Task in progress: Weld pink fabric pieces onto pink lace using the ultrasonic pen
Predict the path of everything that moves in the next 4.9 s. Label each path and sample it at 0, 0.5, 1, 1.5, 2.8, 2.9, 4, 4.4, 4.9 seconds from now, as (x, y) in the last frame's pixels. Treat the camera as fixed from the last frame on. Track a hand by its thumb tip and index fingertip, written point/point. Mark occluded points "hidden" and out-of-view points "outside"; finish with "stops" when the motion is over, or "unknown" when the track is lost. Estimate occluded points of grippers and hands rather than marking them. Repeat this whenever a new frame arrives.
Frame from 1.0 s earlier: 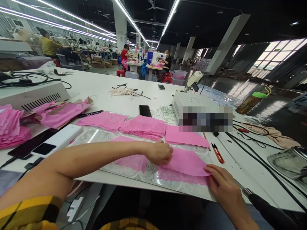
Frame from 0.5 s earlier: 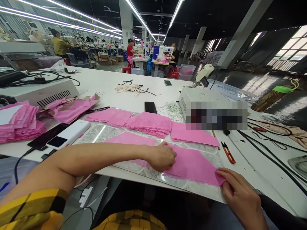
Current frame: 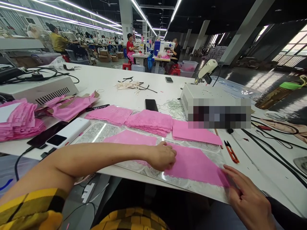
pink fabric piece: (194, 165) (194, 165) (193, 164) (169, 164) stops
pink fabric piece: hidden hidden hidden (188, 160) (133, 143) (132, 146) (134, 148) (131, 149) (135, 150)
left hand: (168, 166)/(165, 169) (163, 173)/(167, 173) (167, 167)/(166, 171) (171, 154)/(172, 158) (135, 117)/(140, 133) (130, 117)/(135, 133) (123, 137)/(128, 135) (118, 147)/(117, 147) (112, 151)/(114, 153)
right hand: (236, 184)/(221, 169) (236, 187)/(221, 174) (224, 184)/(215, 173) (203, 166)/(201, 164) (135, 130)/(129, 133) (128, 134)/(120, 135) (155, 139)/(157, 142) (150, 139)/(154, 143) (151, 140)/(155, 144)

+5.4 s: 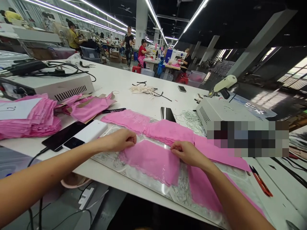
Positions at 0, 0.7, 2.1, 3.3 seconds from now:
pink fabric piece: (151, 160) (154, 154) stops
left hand: (131, 144)/(132, 146) (138, 164)/(147, 157) (163, 177)/(170, 172) (188, 203)/(206, 192)
right hand: (174, 152)/(172, 154) (179, 180)/(173, 180) (221, 196)/(215, 192) outside/(269, 222)

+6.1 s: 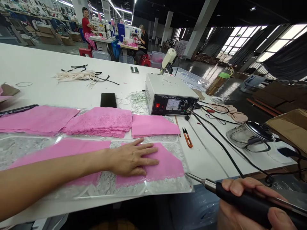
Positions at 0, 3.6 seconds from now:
black ultrasonic welding pen: (254, 206) (221, 192)
left hand: (147, 174)/(158, 163) (105, 202)/(124, 181)
right hand: (262, 206)/(260, 193) (233, 197)/(232, 183)

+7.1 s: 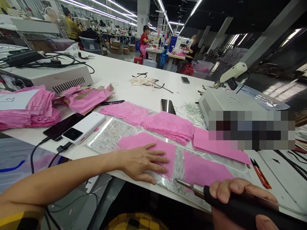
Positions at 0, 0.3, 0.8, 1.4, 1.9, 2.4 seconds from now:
black ultrasonic welding pen: (245, 210) (243, 206) (248, 205) (247, 208) (250, 211) (238, 205)
left hand: (157, 185)/(167, 173) (157, 184)/(169, 168) (156, 190)/(170, 177) (156, 192)/(171, 178) unknown
right hand: (263, 213)/(249, 195) (253, 206)/(244, 190) (250, 201)/(241, 184) (254, 209)/(241, 188) (256, 212)/(245, 192) (250, 208)/(240, 190)

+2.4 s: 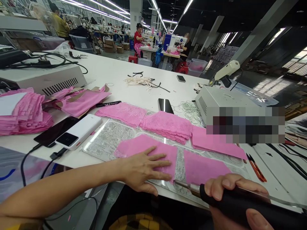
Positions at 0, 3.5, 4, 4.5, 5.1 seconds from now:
black ultrasonic welding pen: (242, 204) hidden hidden (150, 159) (136, 151)
left hand: (158, 195)/(172, 179) (109, 159)/(118, 159) (108, 162)/(114, 162) (109, 162)/(115, 156) (110, 163)/(115, 157)

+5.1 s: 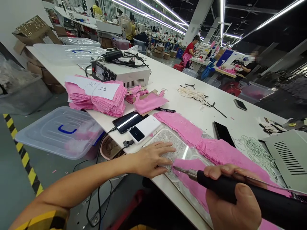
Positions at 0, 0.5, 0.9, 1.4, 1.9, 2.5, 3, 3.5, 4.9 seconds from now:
black ultrasonic welding pen: (240, 192) (242, 191) (251, 189) (251, 186) outside outside outside outside outside
left hand: (168, 172)/(171, 167) (168, 171)/(172, 166) (170, 179)/(174, 168) (169, 179)/(173, 168) (168, 179)/(180, 162) (182, 164)/(188, 165) (192, 178)/(204, 171) (190, 174)/(206, 169) (192, 177)/(203, 169)
right hand: (236, 181)/(238, 174) (230, 179)/(234, 177) (237, 173)/(239, 169) (230, 167)/(234, 166) (279, 170)/(281, 170) outside outside outside outside

